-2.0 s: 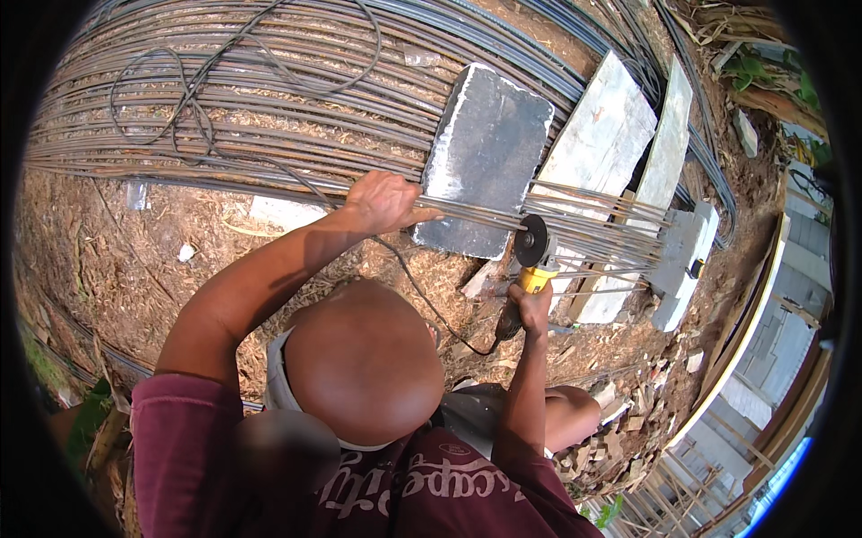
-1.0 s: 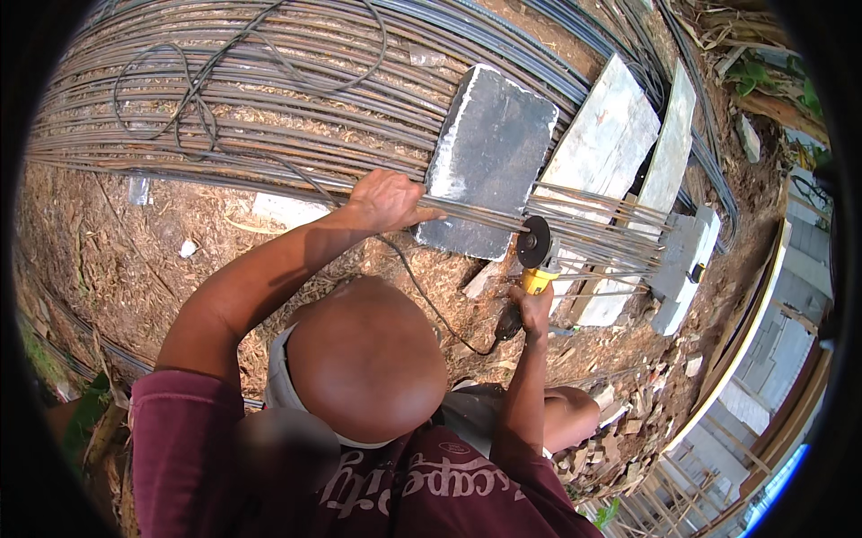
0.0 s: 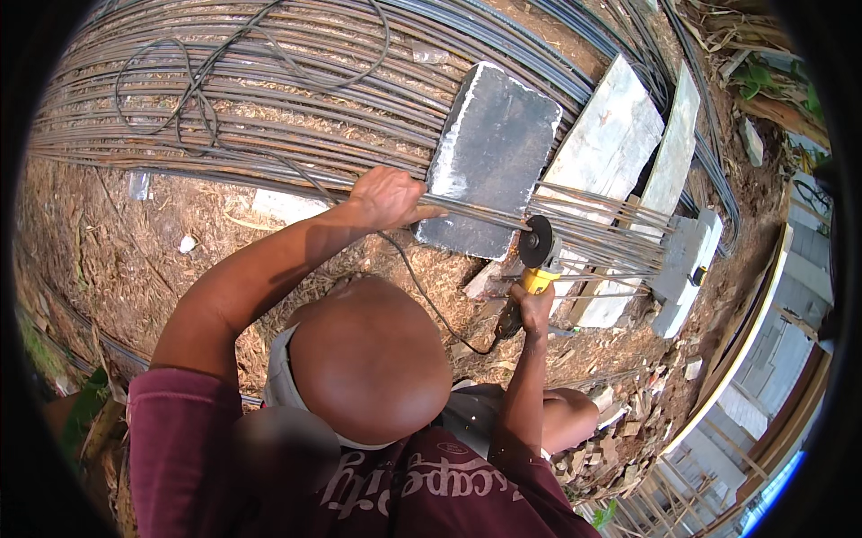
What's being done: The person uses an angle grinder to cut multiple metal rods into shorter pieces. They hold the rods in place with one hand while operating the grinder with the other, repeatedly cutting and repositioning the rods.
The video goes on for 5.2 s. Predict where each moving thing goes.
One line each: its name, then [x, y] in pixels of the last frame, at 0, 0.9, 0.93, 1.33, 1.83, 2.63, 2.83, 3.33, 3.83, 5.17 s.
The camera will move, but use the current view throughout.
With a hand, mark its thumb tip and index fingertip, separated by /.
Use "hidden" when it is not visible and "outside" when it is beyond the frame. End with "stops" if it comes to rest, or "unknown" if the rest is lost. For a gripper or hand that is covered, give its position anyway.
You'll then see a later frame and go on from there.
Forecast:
yellow angle grinder: [536, 280] [537, 283] [537, 283] [537, 277] [537, 276] [536, 278] [536, 281] [538, 280] [540, 277] [645, 403]
bunch of steel rods: [467, 210] [467, 214] [467, 214] [468, 208] [467, 208] [467, 208] [467, 208] [467, 207] [467, 207] [532, 191]
left hand: [443, 216]/[406, 199] [444, 220]/[407, 203] [444, 220]/[407, 204] [444, 215]/[406, 199] [444, 216]/[409, 198] [444, 216]/[409, 198] [444, 216]/[409, 198] [445, 216]/[406, 199] [444, 217]/[406, 198] [431, 188]/[393, 163]
right hand: [513, 287]/[525, 272] [512, 290]/[526, 276] [512, 291]/[526, 277] [513, 284]/[527, 270] [514, 283]/[528, 270] [512, 285]/[526, 272] [514, 287]/[526, 274] [514, 285]/[528, 272] [516, 285]/[529, 272] [639, 397]/[639, 390]

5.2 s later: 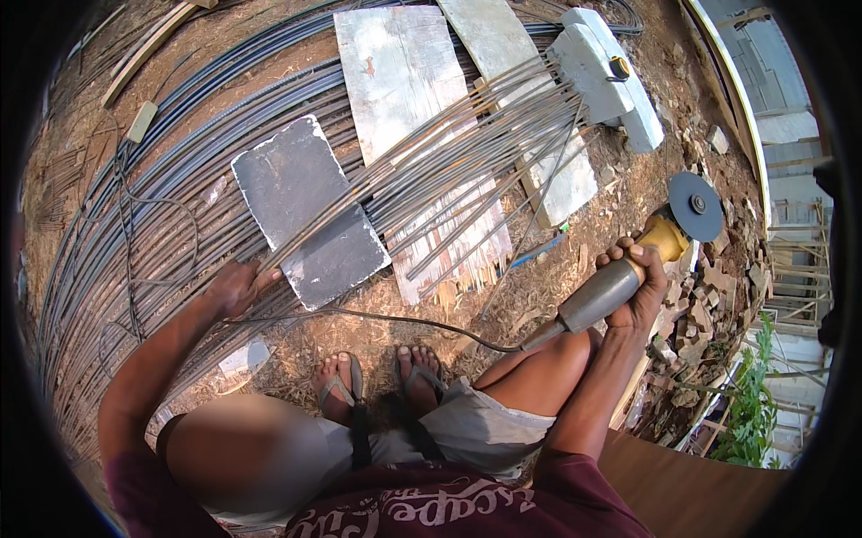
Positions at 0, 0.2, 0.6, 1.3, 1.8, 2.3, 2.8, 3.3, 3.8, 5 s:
yellow angle grinder: [653, 246] [655, 244] [658, 254] [683, 304] [697, 376] [687, 424] [693, 366] [641, 231] [577, 229] [450, 251]
bunch of steel rods: [361, 188] [436, 139] [445, 121] stops
bunch of rusty steel rods: [465, 164] [465, 164] [469, 152] [433, 176] [435, 176] [415, 177] [421, 196] [437, 178] [442, 180] [446, 172]
left hand: [283, 272]/[262, 276] [367, 203]/[335, 220] [457, 165]/[447, 153] [486, 156]/[485, 138] [529, 130]/[526, 116] [534, 117]/[531, 104] [433, 174]/[415, 143] [370, 258]/[357, 221] [368, 253]/[358, 230] [375, 254]/[367, 237]
right hand: [638, 248]/[635, 238] [638, 245]/[636, 236] [641, 261]/[637, 244] [672, 311]/[668, 289] [692, 380]/[687, 368] [686, 422]/[685, 406] [692, 367]/[690, 348] [630, 238]/[624, 219] [548, 254]/[551, 229] [442, 280]/[441, 254]

